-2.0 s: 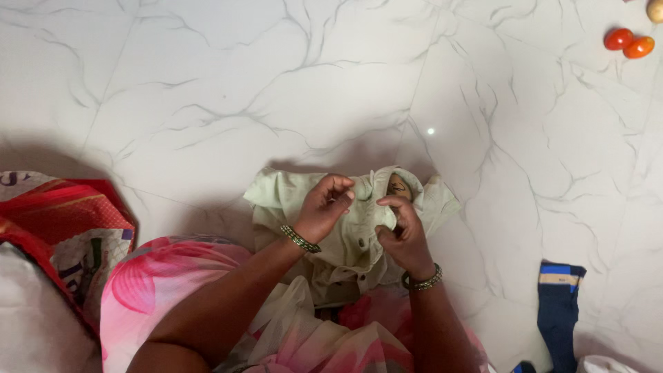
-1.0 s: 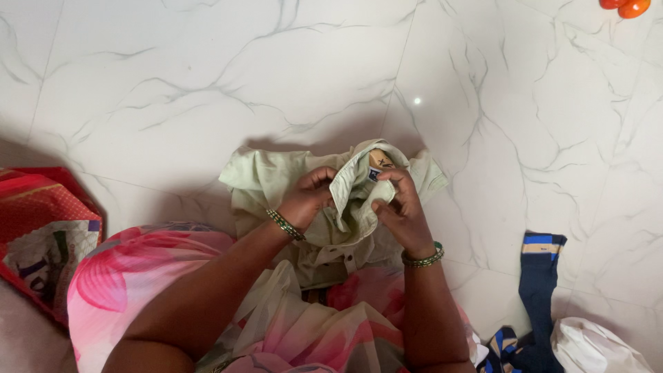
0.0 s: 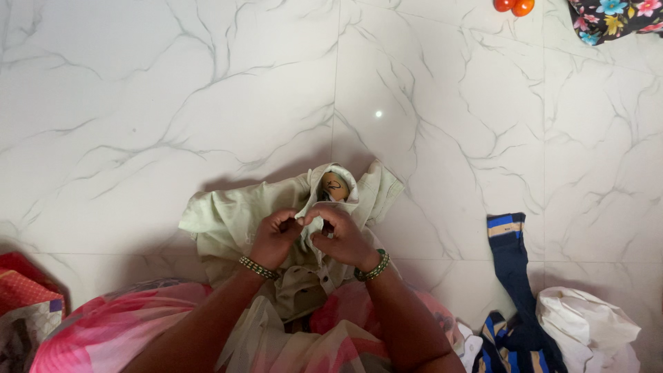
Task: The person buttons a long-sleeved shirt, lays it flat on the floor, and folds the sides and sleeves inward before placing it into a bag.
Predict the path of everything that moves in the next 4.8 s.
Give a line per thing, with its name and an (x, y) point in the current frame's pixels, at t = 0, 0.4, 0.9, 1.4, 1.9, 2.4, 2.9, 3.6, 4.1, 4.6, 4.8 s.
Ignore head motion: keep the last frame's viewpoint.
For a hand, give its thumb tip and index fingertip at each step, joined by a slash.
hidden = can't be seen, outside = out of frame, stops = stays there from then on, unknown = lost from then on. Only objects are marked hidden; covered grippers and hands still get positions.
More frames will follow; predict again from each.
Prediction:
pale green button-up shirt: (292, 238) (296, 238) (292, 234) (291, 234) (293, 232) (292, 236) (292, 236) (281, 235) stops
left hand: (305, 220)/(305, 224) (310, 221)/(317, 209) (318, 231)/(312, 220) (318, 232)/(313, 224) (321, 237)/(318, 218) (308, 225)/(308, 209) (316, 226)/(312, 221) (309, 218)/(304, 218) (308, 217)/(306, 216) (304, 220)/(301, 220) (302, 218)/(299, 216)
right hand: (314, 236)/(304, 223) (320, 215)/(314, 216) (320, 209)/(318, 219) (318, 210)/(321, 219) (325, 207)/(321, 212) (345, 191)/(330, 179) (316, 221)/(313, 198) (331, 212)/(333, 199) (314, 214)/(322, 182) (309, 216)/(309, 210) (315, 211)/(312, 195)

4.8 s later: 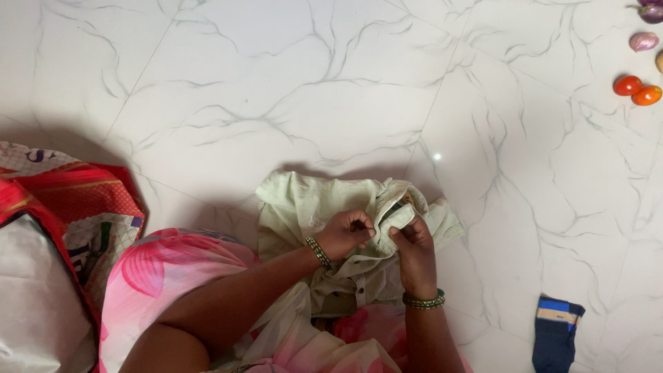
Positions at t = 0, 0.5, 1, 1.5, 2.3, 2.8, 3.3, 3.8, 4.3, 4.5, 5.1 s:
left hand: (373, 232)/(370, 230) (376, 230)/(373, 230) (374, 227)/(371, 226) (375, 232)/(372, 231) (376, 232)/(373, 232) (374, 236)/(373, 236) (372, 234)/(372, 233) (374, 234)/(375, 232) (372, 236)/(369, 234) (370, 234)/(365, 234) (367, 235)/(357, 235)
right hand: (392, 230)/(394, 214) (385, 234)/(392, 210) (387, 237)/(396, 207) (391, 236)/(408, 214) (380, 236)/(393, 226) (377, 238)/(385, 235) (379, 239)/(381, 234) (381, 238)/(385, 236) (376, 240)/(379, 232) (374, 241)/(377, 231) (371, 241)/(368, 230)

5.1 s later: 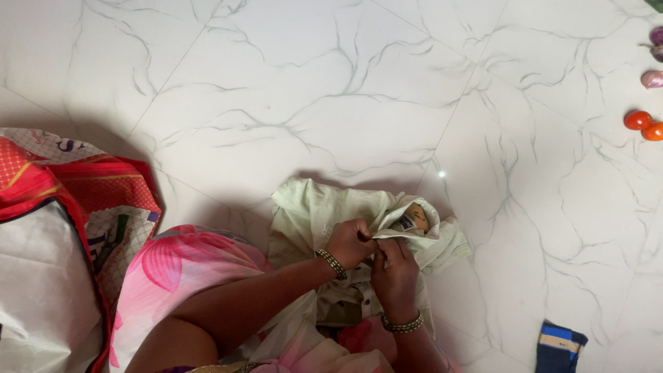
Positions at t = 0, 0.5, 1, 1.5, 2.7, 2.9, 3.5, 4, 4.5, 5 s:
left hand: (375, 243)/(365, 242) (372, 238)/(363, 239) (368, 236)/(358, 237) (370, 239)/(366, 236) (369, 239)/(364, 227) (371, 239)/(366, 226) (369, 234)/(362, 222) (372, 238)/(366, 238) stops

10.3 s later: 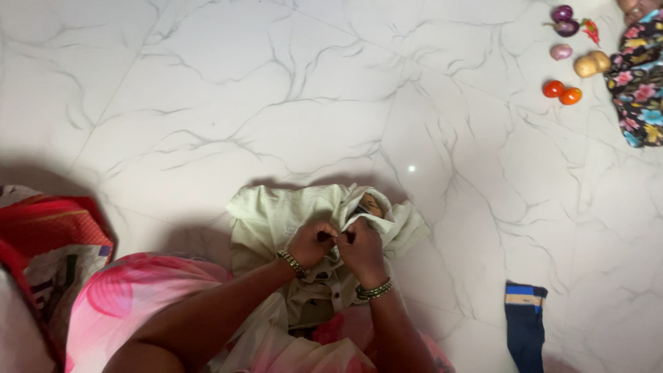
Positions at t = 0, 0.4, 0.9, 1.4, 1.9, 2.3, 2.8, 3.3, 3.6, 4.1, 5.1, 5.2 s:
pale green button-up shirt: (323, 249) (332, 252) (326, 249) (353, 233) (398, 187) (330, 171) (333, 166) (350, 176) (355, 197) (352, 197) (364, 198) (359, 199)
left hand: (333, 242)/(333, 236) (291, 202)/(292, 188) (295, 213)/(290, 196) (297, 202)/(294, 194) (269, 139)/(257, 111) (261, 198)/(240, 179) (270, 208)/(258, 198) (260, 171)/(269, 170) (287, 223)/(282, 206) (269, 196)/(246, 181) (314, 218)/(319, 180) (307, 205)/(307, 173)
right hand: (341, 233)/(351, 232) (415, 225)/(431, 215) (394, 226)/(412, 214) (483, 248)/(484, 239) (618, 230)/(651, 212) (366, 256)/(368, 248) (341, 239)/(350, 225) (444, 226)/(442, 223) (483, 246)/(477, 242) (476, 244)/(476, 252) (317, 239)/(316, 222) (322, 242)/(315, 229)

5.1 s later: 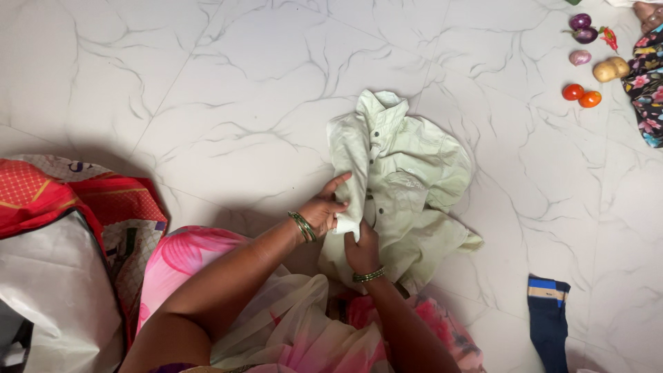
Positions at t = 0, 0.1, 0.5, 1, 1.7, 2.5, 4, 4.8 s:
pale green button-up shirt: (394, 192) (389, 193) (375, 188) (362, 183) (337, 178) (331, 186) (367, 195) (371, 185)
left hand: (348, 206)/(353, 173) (341, 195)/(341, 168) (312, 153)/(301, 136) (264, 124)/(221, 89) (229, 130)/(208, 115) (222, 141)/(205, 123) (339, 75)/(339, 48) (300, 155)/(301, 135)
right hand: (348, 229)/(348, 214) (354, 232)/(347, 219) (361, 239)/(351, 224) (393, 223)/(405, 202) (453, 235)/(452, 221) (448, 227)/(446, 220) (479, 234)/(488, 232) (440, 223)/(454, 215)

